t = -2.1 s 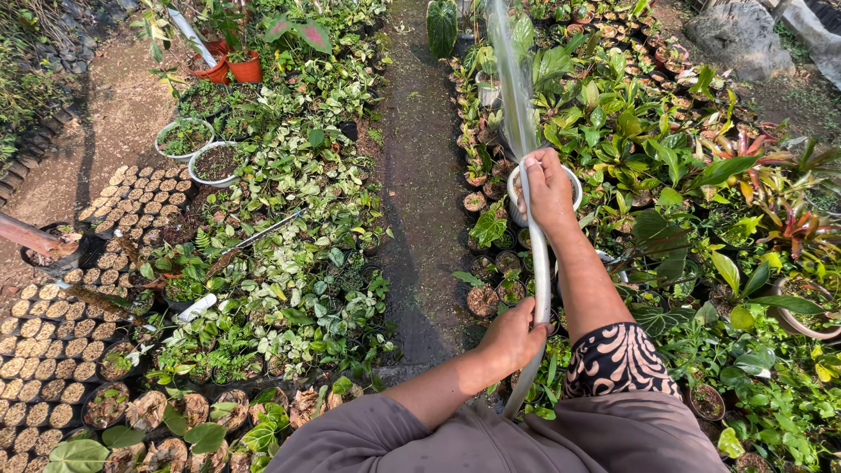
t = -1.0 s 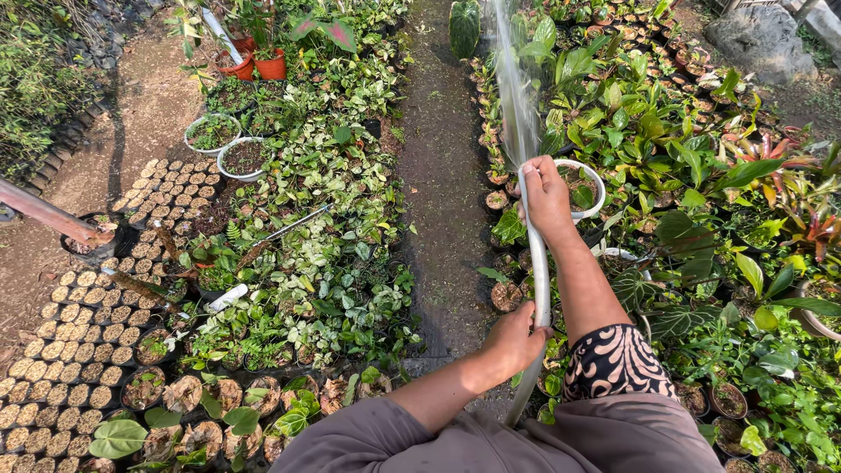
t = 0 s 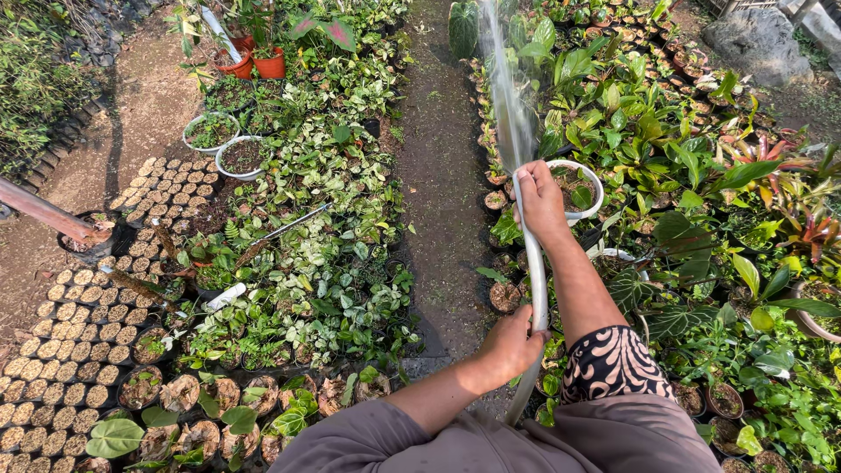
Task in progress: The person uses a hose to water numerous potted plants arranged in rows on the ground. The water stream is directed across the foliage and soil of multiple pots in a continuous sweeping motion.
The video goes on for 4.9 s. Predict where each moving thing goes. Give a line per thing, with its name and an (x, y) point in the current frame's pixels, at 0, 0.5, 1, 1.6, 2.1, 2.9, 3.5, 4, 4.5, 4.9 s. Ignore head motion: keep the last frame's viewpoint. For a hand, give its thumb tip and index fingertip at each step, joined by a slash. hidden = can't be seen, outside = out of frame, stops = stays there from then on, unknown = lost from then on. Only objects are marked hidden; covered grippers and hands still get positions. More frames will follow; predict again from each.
white garden hose: (537, 272) (535, 273) (536, 271) (539, 267) (526, 266) (472, 274) (454, 278) (449, 281) (443, 282) (439, 280)
left hand: (546, 334)/(539, 323) (543, 335)/(537, 325) (544, 332)/(537, 320) (546, 328)/(538, 316) (532, 318)/(524, 307) (492, 324)/(482, 314) (475, 328)/(465, 320) (473, 332)/(466, 325) (475, 329)/(460, 320) (471, 327)/(458, 323)
right hand: (521, 172)/(518, 177) (518, 174)/(516, 180) (522, 171)/(520, 176) (529, 171)/(525, 174) (521, 170)/(517, 167) (443, 182)/(437, 182) (416, 186)/(410, 182) (412, 188)/(405, 183) (392, 199)/(383, 195) (386, 199)/(378, 198)

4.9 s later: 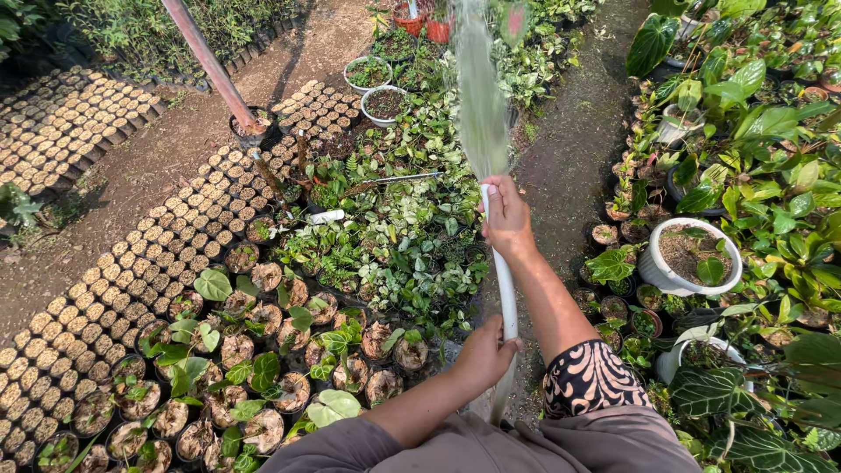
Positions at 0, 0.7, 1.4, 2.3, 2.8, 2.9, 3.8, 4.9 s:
white garden hose: (506, 285) (512, 282) (493, 288) (459, 296) (453, 298) (452, 299) (434, 307) (435, 309)
left hand: (517, 343)/(505, 334) (526, 338)/(515, 323) (509, 344)/(496, 333) (476, 354)/(463, 342) (470, 355)/(459, 343) (470, 357)/(458, 345) (459, 362)/(443, 357) (461, 365)/(444, 359)
right hand: (491, 189)/(483, 185) (496, 187)/(487, 184) (472, 192)/(464, 189) (437, 199)/(430, 196) (429, 202)/(422, 199) (427, 203)/(420, 203) (398, 219)/(393, 220) (398, 220)/(393, 221)

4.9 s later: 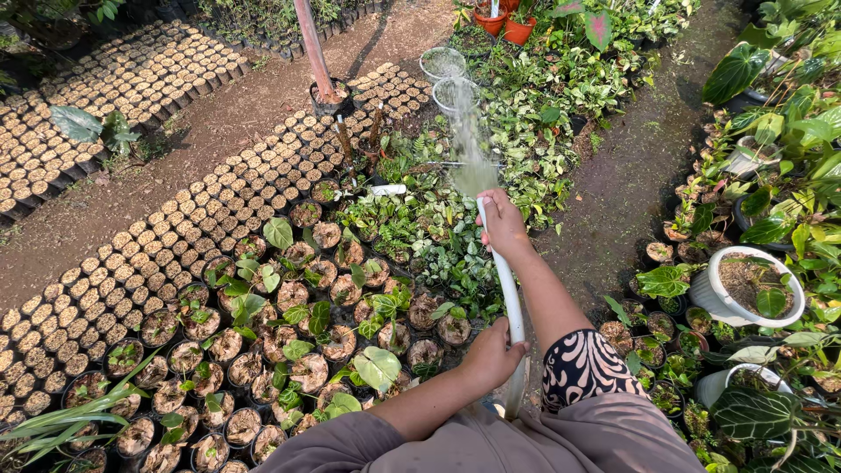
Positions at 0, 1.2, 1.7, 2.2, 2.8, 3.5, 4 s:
white garden hose: (509, 289) (523, 311) (553, 311) (568, 304) (568, 309) (552, 321) (549, 332)
left hand: (528, 346)/(510, 338) (542, 369)/(527, 354) (560, 369)/(546, 356) (573, 361)/(562, 346) (578, 363)/(566, 345) (570, 376)/(557, 358) (566, 385)/(556, 366)
right hand: (485, 200)/(478, 201) (495, 223)/(488, 222) (544, 215)/(536, 213) (568, 210)/(560, 207) (554, 223)/(547, 221) (521, 236)/(513, 238) (518, 248)/(509, 248)

